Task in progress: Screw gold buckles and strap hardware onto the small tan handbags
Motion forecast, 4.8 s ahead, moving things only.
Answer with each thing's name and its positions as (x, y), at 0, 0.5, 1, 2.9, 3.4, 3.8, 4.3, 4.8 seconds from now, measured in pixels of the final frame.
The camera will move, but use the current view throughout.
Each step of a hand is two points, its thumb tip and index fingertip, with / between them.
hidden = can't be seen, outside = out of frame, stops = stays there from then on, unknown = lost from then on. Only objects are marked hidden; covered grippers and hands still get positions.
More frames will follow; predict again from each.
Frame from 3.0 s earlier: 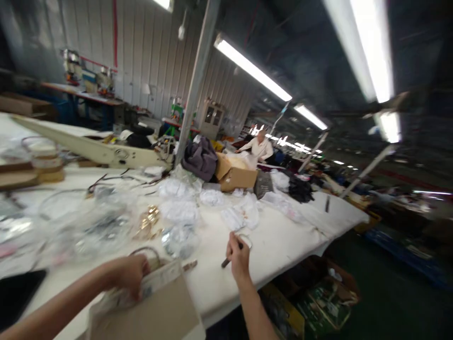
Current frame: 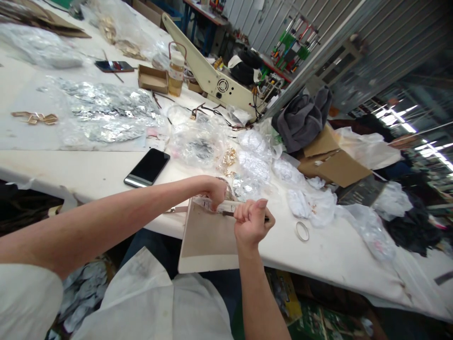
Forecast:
tan handbag panel with handle: (209, 236) (208, 235) (211, 235) (210, 238) (213, 237) (216, 237) stops
black metal hand tool: (242, 216) (238, 213) (237, 197) (233, 212) (231, 197) (233, 206) (274, 224) (269, 205)
right hand: (261, 198)/(249, 220) (255, 195)/(246, 218) (258, 165)/(252, 191) (248, 190)/(239, 214) (246, 160)/(244, 185) (250, 183)/(240, 207) (296, 193)/(285, 215) (263, 197)/(264, 210)

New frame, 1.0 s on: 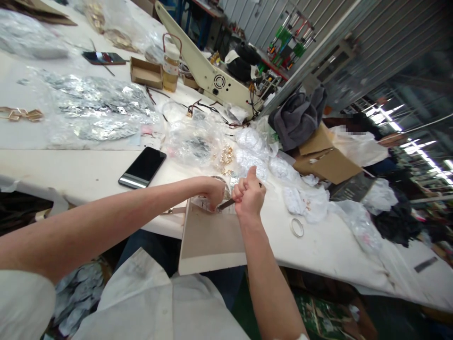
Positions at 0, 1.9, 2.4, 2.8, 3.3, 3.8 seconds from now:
black metal hand tool: (236, 198) (233, 213) (230, 199) (233, 208) (273, 225) (267, 204)
right hand: (258, 166)/(251, 192) (248, 192)/(238, 215) (246, 161)/(243, 186) (250, 185)/(240, 209) (295, 194)/(283, 216) (260, 197)/(261, 209)

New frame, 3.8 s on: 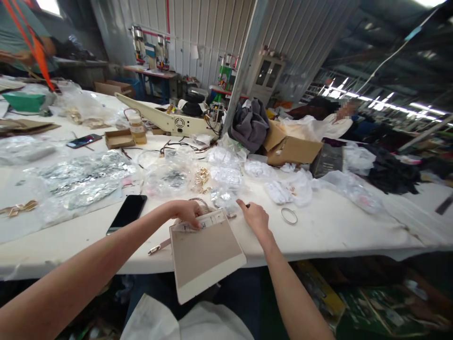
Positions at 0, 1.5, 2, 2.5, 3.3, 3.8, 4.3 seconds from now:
tan handbag panel with handle: (205, 251) hidden hidden (198, 245) (197, 252) stops
black metal hand tool: (248, 206) (255, 224) stops
right hand: (238, 201)/(246, 212) (221, 231)/(217, 218) unknown

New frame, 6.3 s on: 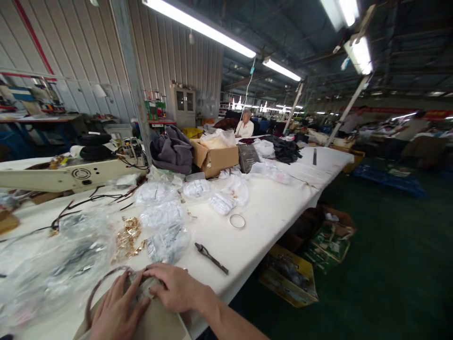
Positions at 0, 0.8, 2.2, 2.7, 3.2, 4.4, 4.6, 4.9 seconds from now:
tan handbag panel with handle: (145, 319) outside outside outside outside outside outside outside
small silver backing plate: hidden hidden hidden hidden hidden (83, 266) (74, 270) (99, 263)
left hand: (140, 294)/(139, 275) (141, 300)/(142, 273) (144, 310)/(141, 276) (142, 313)/(139, 278) (147, 313)/(141, 277) (139, 317)/(137, 281) (140, 315)/(138, 281) (143, 310)/(139, 281)
right hand: (151, 292)/(139, 275) (153, 290)/(140, 277) (90, 270)/(94, 271) (85, 276)/(94, 269) (87, 272)/(96, 270) (83, 272)/(84, 270) (71, 275)/(78, 272) (92, 269)/(105, 262)

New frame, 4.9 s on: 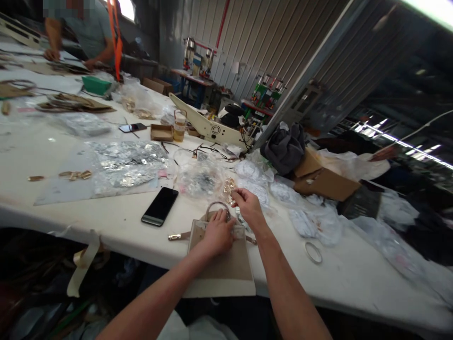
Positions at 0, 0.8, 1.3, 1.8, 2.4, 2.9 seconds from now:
tan handbag panel with handle: (221, 259) (218, 263) (217, 263) (213, 263) stops
small silver backing plate: (232, 193) (238, 246) (220, 233) (198, 227) (200, 230) (202, 233)
left hand: (236, 239)/(236, 221) (220, 215)/(222, 209) (201, 226)/(202, 221) (196, 227)/(200, 223) stops
right hand: (232, 194)/(231, 195) (240, 246)/(238, 245) (225, 231)/(217, 233) (203, 235)/(201, 234) (204, 234)/(199, 233) (203, 230)/(201, 224)

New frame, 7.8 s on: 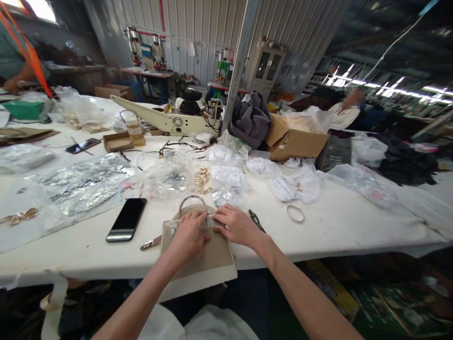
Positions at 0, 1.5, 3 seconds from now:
black metal hand tool: (256, 221) (256, 221) (243, 216)
left hand: (203, 235)/(210, 216) (208, 237)/(209, 217) (209, 223)/(205, 220)
right hand: (216, 229)/(213, 223) (215, 222)/(212, 220) (244, 197)/(250, 217)

